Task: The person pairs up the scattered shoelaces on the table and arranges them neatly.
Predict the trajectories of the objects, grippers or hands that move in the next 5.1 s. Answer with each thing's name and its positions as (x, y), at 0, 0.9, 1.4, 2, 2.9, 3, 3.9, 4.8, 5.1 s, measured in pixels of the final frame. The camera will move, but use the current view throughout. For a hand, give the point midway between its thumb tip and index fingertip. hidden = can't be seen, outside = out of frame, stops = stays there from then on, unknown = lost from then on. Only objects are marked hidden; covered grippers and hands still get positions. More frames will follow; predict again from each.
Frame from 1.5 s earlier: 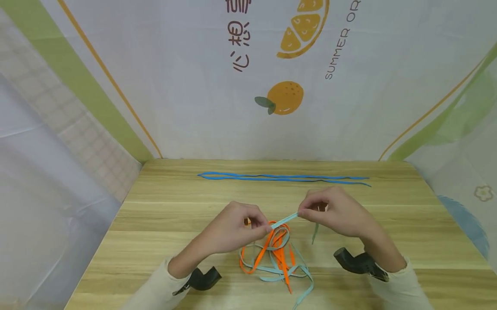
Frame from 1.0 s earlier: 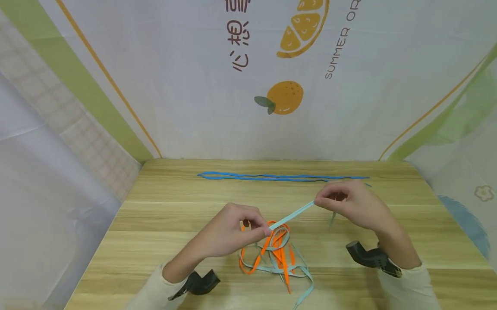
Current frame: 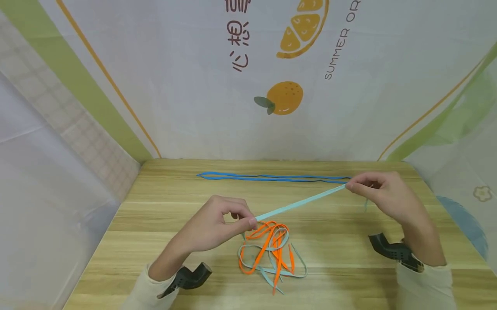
mint green shoelace: (295, 205) (294, 188) (291, 186) (288, 186) (289, 189) (290, 190) (286, 197) stops
left hand: (252, 227) (221, 201) (209, 193) (198, 187) (192, 186) (192, 186) (196, 194) stops
right hand: (346, 187) (364, 182) (368, 183) (372, 187) (380, 193) (379, 193) (372, 201) stops

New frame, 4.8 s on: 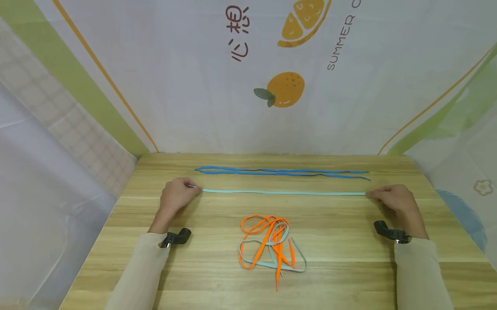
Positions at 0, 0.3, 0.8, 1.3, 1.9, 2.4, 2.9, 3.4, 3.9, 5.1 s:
mint green shoelace: (272, 251) (272, 251) (272, 251) (272, 251) (272, 251) (272, 251) (272, 251) (272, 251) (274, 242) (282, 215)
left hand: (195, 189) (195, 191) (192, 192) (188, 191) (204, 187) (239, 206) (253, 221) (260, 228) (268, 229) (262, 218)
right hand: (370, 194) (370, 194) (372, 194) (376, 195) (357, 185) (316, 198) (288, 221) (283, 230) (280, 226) (294, 217)

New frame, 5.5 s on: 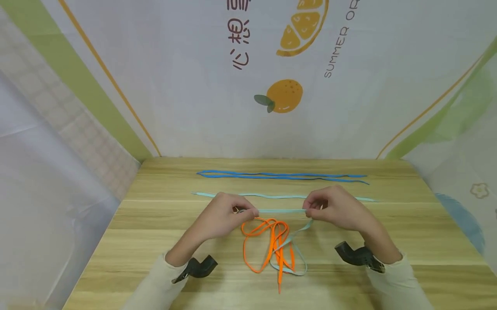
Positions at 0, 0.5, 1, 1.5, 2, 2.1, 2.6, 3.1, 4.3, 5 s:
mint green shoelace: (286, 211) (290, 207) (291, 203) (293, 200) (293, 196) (293, 196) (291, 194) (290, 189) (285, 184) (282, 182)
left hand: (253, 216) (244, 212) (238, 209) (233, 204) (226, 200) (225, 199) (219, 196) (210, 189) (189, 180) (182, 178)
right hand: (302, 214) (313, 208) (316, 206) (319, 203) (324, 200) (325, 199) (331, 197) (337, 195) (360, 192) (371, 190)

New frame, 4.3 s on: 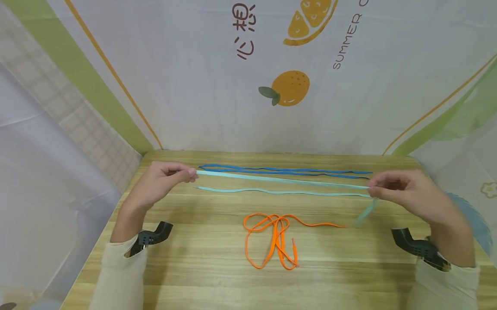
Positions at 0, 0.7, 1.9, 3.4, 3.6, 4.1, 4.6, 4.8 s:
mint green shoelace: (290, 181) (287, 178) (290, 177) (289, 194) stops
left hand: (190, 174) (183, 172) (175, 172) (188, 190) stops
right hand: (368, 190) (379, 188) (396, 183) (390, 202) (388, 203) (382, 203) (378, 203) (377, 203)

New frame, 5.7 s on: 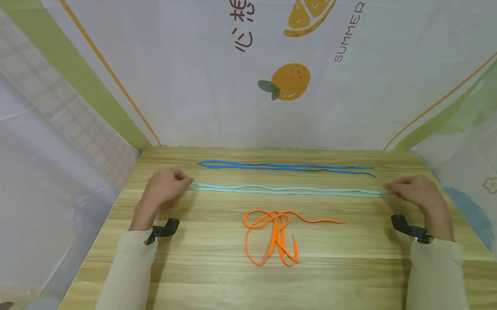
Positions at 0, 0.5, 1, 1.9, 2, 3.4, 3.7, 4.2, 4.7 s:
left hand: (186, 182) (220, 187) (250, 218) (253, 224) (251, 221) (248, 213) (262, 217) (265, 218) (226, 215)
right hand: (388, 186) (366, 180) (322, 196) (333, 222) (334, 222) (335, 226) (336, 225) (336, 226) (353, 225)

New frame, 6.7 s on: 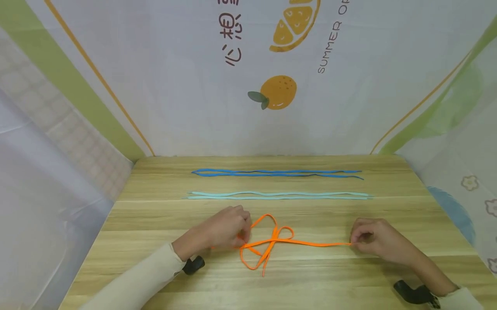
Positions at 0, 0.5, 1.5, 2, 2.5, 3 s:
left hand: (240, 243) (224, 232) (178, 226) (187, 210) (190, 217) (178, 217)
right hand: (349, 247) (356, 242) (366, 240) (364, 238) stops

